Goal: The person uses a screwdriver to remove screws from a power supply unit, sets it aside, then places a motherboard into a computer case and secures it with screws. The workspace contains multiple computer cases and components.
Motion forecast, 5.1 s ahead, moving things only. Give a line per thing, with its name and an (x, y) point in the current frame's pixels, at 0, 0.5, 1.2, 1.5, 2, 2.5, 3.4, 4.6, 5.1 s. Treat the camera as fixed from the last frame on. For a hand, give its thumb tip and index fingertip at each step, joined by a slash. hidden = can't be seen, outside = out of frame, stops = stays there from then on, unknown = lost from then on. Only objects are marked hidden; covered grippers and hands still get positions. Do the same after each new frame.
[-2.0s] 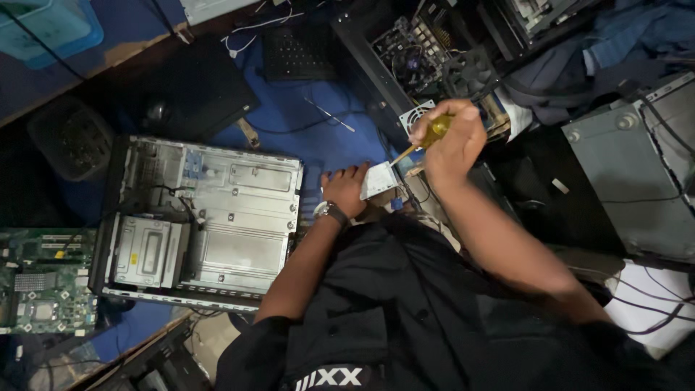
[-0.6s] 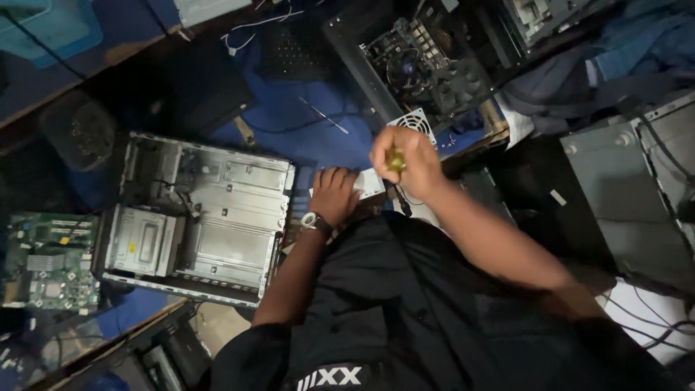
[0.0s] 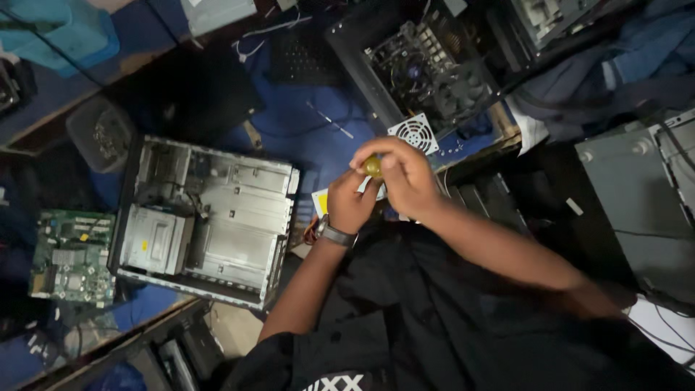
yellow screwdriver: (372, 167) (379, 166) (388, 165) (392, 170) (393, 176) (373, 172) (351, 184) (353, 144) (354, 142)
left hand: (379, 176)/(375, 165) (377, 181)/(382, 174) (384, 175)/(378, 167) (385, 188)/(384, 171) (385, 181)/(376, 165) (377, 179)/(369, 160) (376, 182)/(373, 177) (378, 204)/(362, 173) (376, 201)/(360, 172)
right hand: (383, 154)/(361, 156) (387, 161)/(380, 179) (381, 203)/(397, 155) (383, 179)/(383, 177) (394, 199)/(380, 179) (375, 191)/(379, 163) (412, 168)/(407, 163) (379, 182)/(385, 179) (378, 177)/(384, 174)

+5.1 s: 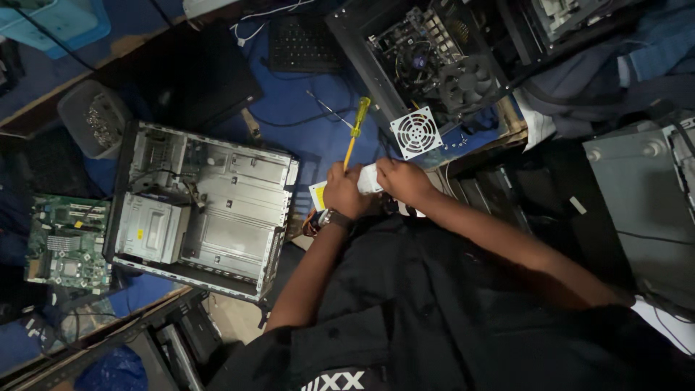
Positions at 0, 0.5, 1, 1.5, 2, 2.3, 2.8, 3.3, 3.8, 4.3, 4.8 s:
yellow screwdriver: (355, 133) (357, 141) (374, 220) (418, 234) (420, 239) (421, 239) (422, 236) (429, 236) (425, 215) (396, 164) (379, 159)
left hand: (376, 194)/(361, 164) (373, 199)/(359, 166) (357, 226)/(371, 216) (380, 188)/(387, 189) (399, 188)/(402, 194) (399, 188)/(401, 195) (398, 188)/(402, 193) (379, 195)/(371, 161) (387, 194)/(380, 160) stops
right hand: (379, 169)/(385, 167) (387, 177)/(389, 175) (414, 225)/(408, 215) (447, 284)/(445, 277) (437, 287)/(438, 279) (438, 286)/(439, 275) (445, 291)/(447, 272) (452, 271)/(461, 253) (449, 249)/(457, 228) (409, 154)/(420, 153) (415, 156)/(411, 168)

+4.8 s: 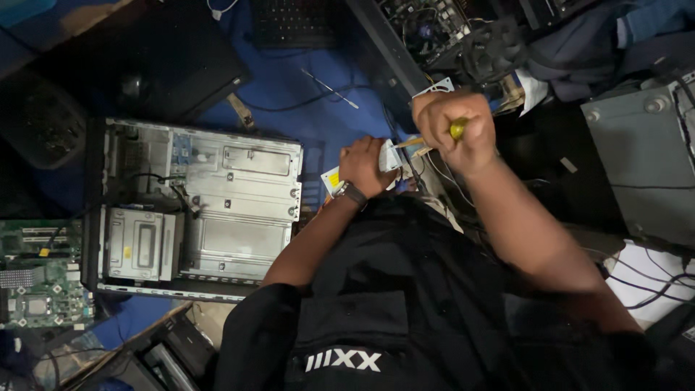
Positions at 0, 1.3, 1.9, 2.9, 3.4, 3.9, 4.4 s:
yellow screwdriver: (426, 138) (464, 198) (453, 210) (458, 207) (454, 197) (448, 188) (439, 150)
right hand: (481, 130)/(454, 144) (520, 251)/(509, 218) (490, 245)/(493, 264) (490, 249)/(496, 237) (493, 228)/(484, 208) (550, 244)/(513, 219) (525, 206)/(477, 144)

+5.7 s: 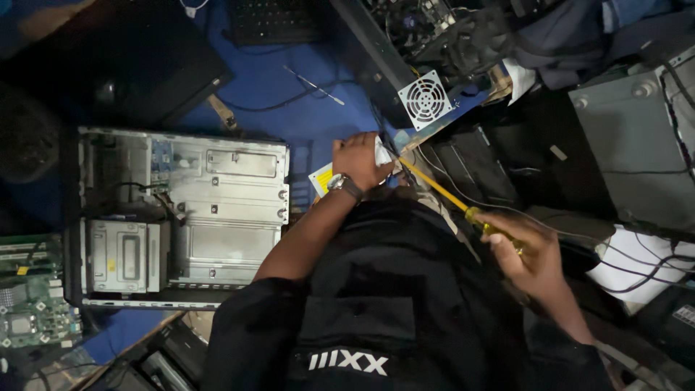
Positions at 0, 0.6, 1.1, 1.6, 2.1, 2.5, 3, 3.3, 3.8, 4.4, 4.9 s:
yellow screwdriver: (454, 200) (433, 203) (436, 195) (419, 181) (407, 164) (384, 137) (360, 115) stops
silver power supply with yellow label: (349, 166) (347, 166) (345, 165) (343, 168) (343, 169) (342, 167) (343, 167) (344, 167) (344, 167) (343, 170) (335, 173)
left hand: (391, 164)/(374, 133) (389, 165)/(374, 133) (390, 166)/(373, 134) (389, 163)/(368, 134) (389, 167)/(370, 138) (388, 167)/(369, 136) (388, 169)/(370, 139) (389, 169)/(371, 138) (380, 169)/(371, 142) (388, 170)/(369, 139) (376, 173)/(359, 140)
right hand: (494, 237)/(484, 216) (461, 238)/(467, 244) (461, 232)/(461, 242) (441, 217)/(443, 218) (423, 197)/(430, 199) (398, 171)/(402, 167) (381, 148)/(379, 129) (390, 157)/(387, 141) (379, 147)/(380, 142) (435, 144)/(435, 143) (457, 99)/(459, 98)

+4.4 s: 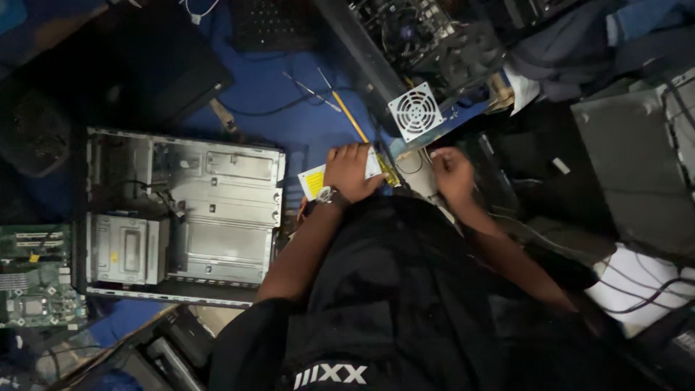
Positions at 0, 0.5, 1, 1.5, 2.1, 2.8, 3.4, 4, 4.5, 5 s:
yellow screwdriver: (358, 128) (358, 128) (358, 128) (364, 137) (384, 137) (367, 201) (356, 194) (320, 192) (320, 191) (305, 225)
silver power supply with yellow label: (340, 174) (334, 176) (334, 177) (339, 175) (352, 173) (336, 190) (334, 199) (334, 199) (334, 199) (349, 177)
left hand: (385, 176)/(368, 144) (373, 178)/(358, 145) (371, 179)/(354, 145) (351, 192)/(325, 149) (327, 196)/(317, 177) (347, 178)/(339, 145) (345, 190)/(343, 173) (320, 183)/(325, 171) (326, 180)/(322, 173) (347, 191)/(322, 166)
right hand: (434, 151)/(434, 150) (458, 107)/(460, 105) (462, 108)/(460, 106) (386, 185)/(392, 158) (413, 162)/(416, 147) (420, 176)/(420, 151) (382, 183)/(372, 145) (326, 196)/(302, 165) (329, 199)/(302, 167) (344, 198)/(339, 190)

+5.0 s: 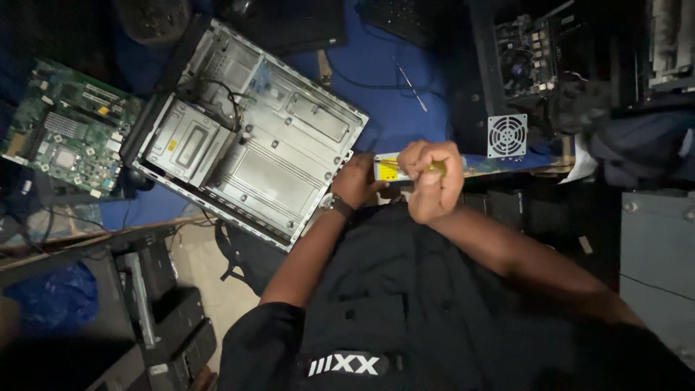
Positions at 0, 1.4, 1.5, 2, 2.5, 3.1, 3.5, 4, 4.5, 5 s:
yellow screwdriver: (418, 166) (410, 162) (405, 155) (403, 170) (401, 145) (401, 154) (401, 160) (394, 155) (411, 147) (402, 163)
silver power supply with yellow label: (410, 166) (401, 174) (399, 175) (407, 171) (410, 173) (412, 171) (413, 165) (411, 167) stops
left hand: (386, 185)/(373, 153) (391, 166)/(386, 157) (391, 165)/(389, 160) (386, 166)/(381, 158) (384, 161)/(379, 150) (376, 159)/(387, 151) (379, 162)/(378, 150) (384, 160)/(376, 154) (379, 184)/(372, 151) (378, 181)/(372, 149)
right hand: (432, 170)/(424, 163) (407, 169)/(404, 163) (408, 142)/(413, 167) (364, 178)/(398, 167) (392, 146)/(389, 149) (413, 130)/(399, 145) (381, 165)/(385, 162) (366, 186)/(397, 143) (443, 143)/(425, 154) (427, 169)/(392, 160)

